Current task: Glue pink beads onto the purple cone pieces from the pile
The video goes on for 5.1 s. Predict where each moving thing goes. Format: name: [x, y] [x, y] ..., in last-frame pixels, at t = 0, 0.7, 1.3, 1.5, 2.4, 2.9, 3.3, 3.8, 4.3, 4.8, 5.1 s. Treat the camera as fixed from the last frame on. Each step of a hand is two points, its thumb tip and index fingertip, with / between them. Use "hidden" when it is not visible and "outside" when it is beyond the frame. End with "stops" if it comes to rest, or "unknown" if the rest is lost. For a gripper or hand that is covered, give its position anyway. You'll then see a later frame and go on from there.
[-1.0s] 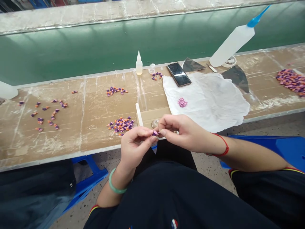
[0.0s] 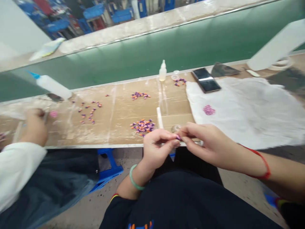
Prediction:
purple and orange cone piece: [178, 137] [177, 138] [148, 128] hidden hidden hidden hidden hidden hidden hidden hidden
purple and orange cone piece: hidden hidden hidden hidden hidden [156, 113] [165, 126] [165, 126] [168, 130] [206, 140] [202, 140]
left hand: [181, 141]/[176, 142] [182, 143]/[175, 142] [148, 129]/[149, 131] [144, 124]/[143, 124] [138, 99]/[137, 100] [159, 111]/[153, 113] [167, 122]/[160, 122] [167, 123]/[161, 124] [170, 126]/[164, 129] [211, 134]/[209, 121] [209, 134]/[208, 125]
right hand: [181, 139]/[184, 143] [181, 139]/[184, 144] [197, 126]/[191, 128] [199, 124]/[195, 127] [230, 113]/[224, 114] [209, 116]/[209, 117] [210, 116]/[207, 117] [212, 117]/[206, 118] [207, 116]/[206, 119] [210, 121]/[213, 126] [210, 123]/[211, 123]

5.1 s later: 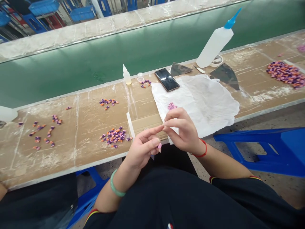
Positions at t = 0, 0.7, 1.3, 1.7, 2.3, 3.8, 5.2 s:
purple and orange cone piece: [159, 147] hidden hidden [156, 149] [157, 151] [132, 144] [142, 150]
left hand: [162, 141]/[164, 129] [160, 131]/[161, 133] [159, 140]/[154, 144] [161, 147]/[156, 149] [164, 145]/[154, 150] [136, 145]/[133, 144] [144, 154]/[140, 152]
right hand: [166, 127]/[163, 129] [159, 130]/[160, 133] [163, 137]/[164, 142] [164, 142]/[167, 147] [161, 147]/[161, 149] [147, 133]/[152, 134] [147, 148]/[149, 152]

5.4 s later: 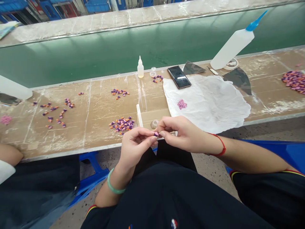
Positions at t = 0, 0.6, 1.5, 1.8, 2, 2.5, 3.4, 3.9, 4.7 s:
purple and orange cone piece: [119, 97] [119, 97] [116, 96] [116, 96] [115, 96] [136, 115] [160, 123] [176, 128] [176, 129]
left hand: [159, 138]/[154, 137] [159, 136]/[153, 134] [116, 102]/[117, 99] [116, 97]/[118, 98] [116, 94]/[115, 96] [138, 116]/[131, 116] [162, 124]/[159, 128] [177, 125]/[177, 129] [178, 125]/[175, 129]
right hand: [162, 134]/[163, 138] [161, 134]/[163, 138] [175, 112]/[176, 114] [189, 108]/[188, 110] [195, 106]/[192, 107] [182, 111]/[180, 112] [183, 114]/[185, 118] [180, 121]/[181, 128] [180, 122]/[180, 129]

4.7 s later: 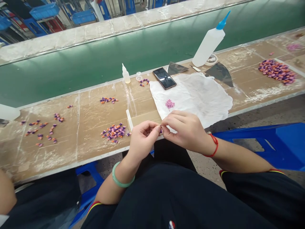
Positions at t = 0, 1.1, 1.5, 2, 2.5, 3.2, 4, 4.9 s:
purple and orange cone piece: [161, 131] [146, 130] [141, 130] [132, 137] [129, 137] [138, 140] [140, 139] [136, 133]
left hand: [162, 127]/[161, 132] [157, 130]/[158, 136] [141, 127]/[139, 130] [135, 137]/[132, 138] [132, 138]/[129, 139] [141, 144]/[136, 144] [143, 142]/[140, 144] [137, 136]/[136, 134]
right hand: [164, 124]/[165, 131] [164, 130]/[167, 134] [158, 126]/[163, 130] [147, 127]/[154, 129] [146, 127]/[153, 129] [144, 139]/[148, 142] [146, 140]/[149, 143] [155, 121]/[155, 123]

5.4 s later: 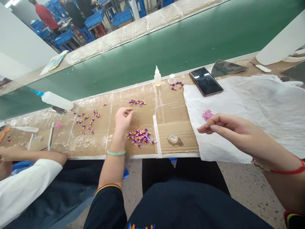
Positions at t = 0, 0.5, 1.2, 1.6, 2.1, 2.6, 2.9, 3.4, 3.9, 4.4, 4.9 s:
purple and orange cone piece: hidden hidden [141, 121] [147, 132] [197, 160] [196, 161] [194, 159] [192, 155] [191, 157] [193, 157] [173, 146]
left hand: [132, 112]/[133, 111] [136, 106]/[138, 105] [143, 122]/[138, 122] [149, 132]/[144, 132] [202, 156]/[201, 138] [204, 155]/[201, 150] [199, 148]/[199, 152] [197, 149]/[190, 153] [206, 151]/[189, 154] [193, 150]/[191, 158] [175, 142]/[171, 145]
right hand: [206, 126]/[208, 130] [232, 122]/[227, 125] [217, 122]/[214, 124] [208, 123]/[207, 126] [202, 141]/[207, 146] [205, 145]/[206, 150] [199, 144]/[201, 148] [200, 147]/[200, 152] [199, 153]/[198, 160] [200, 151]/[203, 157] [196, 148]/[201, 155]

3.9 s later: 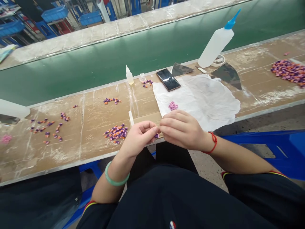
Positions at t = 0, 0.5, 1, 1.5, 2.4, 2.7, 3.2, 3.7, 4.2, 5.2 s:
purple and orange cone piece: [156, 136] [158, 136] [143, 131] [131, 138] [130, 142] [130, 142] [138, 143] [141, 144] [142, 144] [127, 135]
left hand: [164, 127]/[155, 136] [157, 130]/[157, 137] [144, 127]/[142, 132] [132, 140]/[130, 140] [133, 144]/[130, 144] [132, 143]/[130, 143] [139, 147]/[136, 145] [142, 148]/[140, 147] [143, 147]/[141, 148] [128, 135]/[128, 138]
right hand: [162, 131]/[161, 138] [163, 130]/[165, 134] [159, 129]/[163, 133] [158, 129]/[160, 129] [149, 130]/[155, 131] [144, 133]/[148, 134] [144, 141]/[146, 144] [147, 143]/[148, 147] [147, 143]/[149, 148] [165, 116]/[166, 120]

